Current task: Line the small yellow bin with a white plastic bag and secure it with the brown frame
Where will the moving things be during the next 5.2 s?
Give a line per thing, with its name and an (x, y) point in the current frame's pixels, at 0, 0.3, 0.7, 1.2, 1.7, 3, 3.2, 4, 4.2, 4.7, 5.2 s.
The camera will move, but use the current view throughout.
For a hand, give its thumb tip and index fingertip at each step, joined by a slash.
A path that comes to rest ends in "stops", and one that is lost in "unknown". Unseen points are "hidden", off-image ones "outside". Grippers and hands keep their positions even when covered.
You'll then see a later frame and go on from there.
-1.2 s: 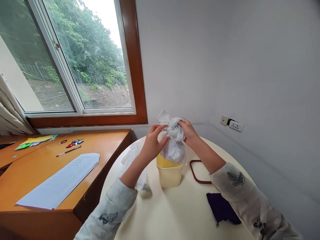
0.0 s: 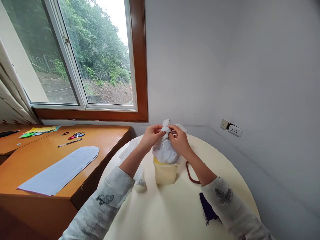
white plastic bag with paper scraps: (166, 143) (166, 145) (165, 146) (166, 146) (164, 147) (166, 147) (165, 147) (165, 148) (164, 148) stops
left hand: (167, 132)/(167, 130) (167, 133)/(166, 130) (164, 132)/(162, 131) (165, 135)/(165, 134) (164, 136)/(164, 138) (167, 141)/(163, 142) (167, 142)/(164, 142) (166, 142)/(165, 136) (163, 143)/(167, 138) (163, 143)/(163, 143) (161, 141)/(163, 141)
right hand: (170, 133)/(166, 128) (170, 134)/(169, 135) (170, 136)/(172, 138) (167, 131)/(168, 131) (169, 129)/(169, 134) (170, 131)/(171, 135) (171, 131)/(172, 134) (169, 136)/(169, 135) (168, 139)/(167, 138) (168, 139)/(167, 137) (167, 141)/(166, 142)

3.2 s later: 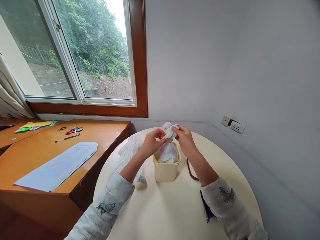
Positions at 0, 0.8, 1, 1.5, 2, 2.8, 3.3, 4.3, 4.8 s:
white plastic bag with paper scraps: (167, 144) (166, 145) (166, 146) (166, 147) (164, 147) (164, 148) (163, 148) (162, 146) (160, 138)
left hand: (169, 139)/(166, 138) (167, 139)/(167, 133) (165, 140)/(169, 135) (165, 140)/(164, 140) (163, 138)/(165, 137) (164, 137)/(164, 137) (162, 135)/(160, 136) (158, 142)/(161, 141) (165, 137)/(165, 134)
right hand: (173, 127)/(174, 130) (171, 133)/(171, 131) (170, 135)/(169, 134) (170, 136)/(169, 134) (169, 138)/(168, 139) (170, 134)/(167, 133) (167, 134)/(166, 134) (176, 130)/(173, 130) (171, 115)/(165, 111)

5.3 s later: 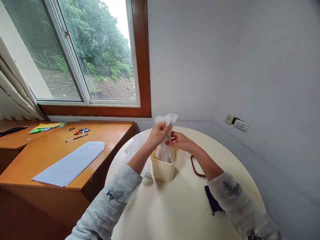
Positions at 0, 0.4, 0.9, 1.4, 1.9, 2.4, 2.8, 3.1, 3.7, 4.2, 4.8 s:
white plastic bag with paper scraps: (166, 140) (165, 142) (166, 142) (166, 141) (167, 140) (169, 138) (172, 136) (176, 136) (175, 141) (173, 147) (174, 169)
left hand: (173, 125)/(173, 130) (169, 144)/(167, 133) (160, 140)/(159, 144) (160, 140)/(158, 145) (155, 136)/(157, 137) (150, 133)/(151, 134) (155, 123)/(154, 126) (159, 123)/(159, 125) (160, 118)/(166, 130) (160, 150)/(160, 151) (155, 153)/(155, 157)
right hand: (168, 144)/(166, 139) (167, 135)/(165, 138) (178, 138)/(176, 135) (173, 130)/(173, 131) (180, 130)/(178, 129) (191, 128)/(190, 127) (197, 132)/(195, 128) (196, 138)/(193, 131) unknown

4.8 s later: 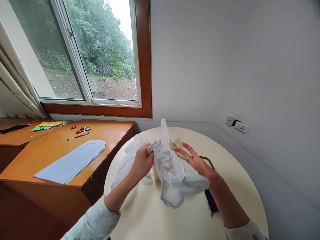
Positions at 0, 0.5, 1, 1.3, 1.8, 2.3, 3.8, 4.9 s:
white plastic bag with paper scraps: (174, 169) (172, 172) (169, 176) (174, 170) (172, 165) (170, 165) (173, 163) (167, 156)
left hand: (155, 152)/(155, 157) (158, 153)/(161, 149) (156, 154)/(155, 155) (158, 165)/(155, 165) (147, 164)/(145, 169) (134, 158)/(133, 156) (164, 156)/(162, 146) (160, 147)/(159, 145)
right hand: (214, 174)/(182, 143) (174, 172)/(172, 156) (164, 195)/(169, 160) (193, 162)/(192, 154) (197, 156)/(193, 152) (207, 155)/(202, 154) (190, 142)/(188, 140) (177, 135)/(176, 133)

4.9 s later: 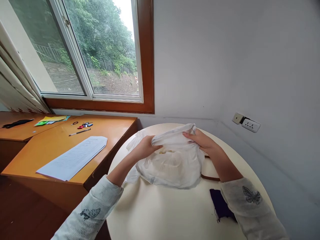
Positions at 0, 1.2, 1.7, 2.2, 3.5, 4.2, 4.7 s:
white plastic bag with paper scraps: (171, 159) hidden (168, 166) (170, 170) (174, 168) (176, 176) (176, 176)

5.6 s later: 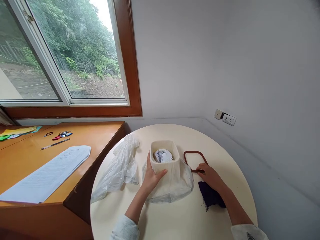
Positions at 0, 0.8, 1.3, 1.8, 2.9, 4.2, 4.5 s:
brown square frame: (196, 161) (195, 141) (182, 146) (164, 159) (167, 155) (165, 150) (165, 150)
left hand: (166, 168)/(150, 150) (155, 163)/(156, 151) (152, 156)/(155, 148) (154, 144)/(154, 137) (152, 155)/(148, 144) (153, 156)/(153, 144) (154, 157)/(153, 145)
right hand: (199, 172)/(196, 171) (198, 158)/(195, 154) (190, 166)/(185, 163) (179, 175)/(173, 177) (182, 151)/(178, 150) (175, 143)/(170, 141) (176, 144)/(170, 138)

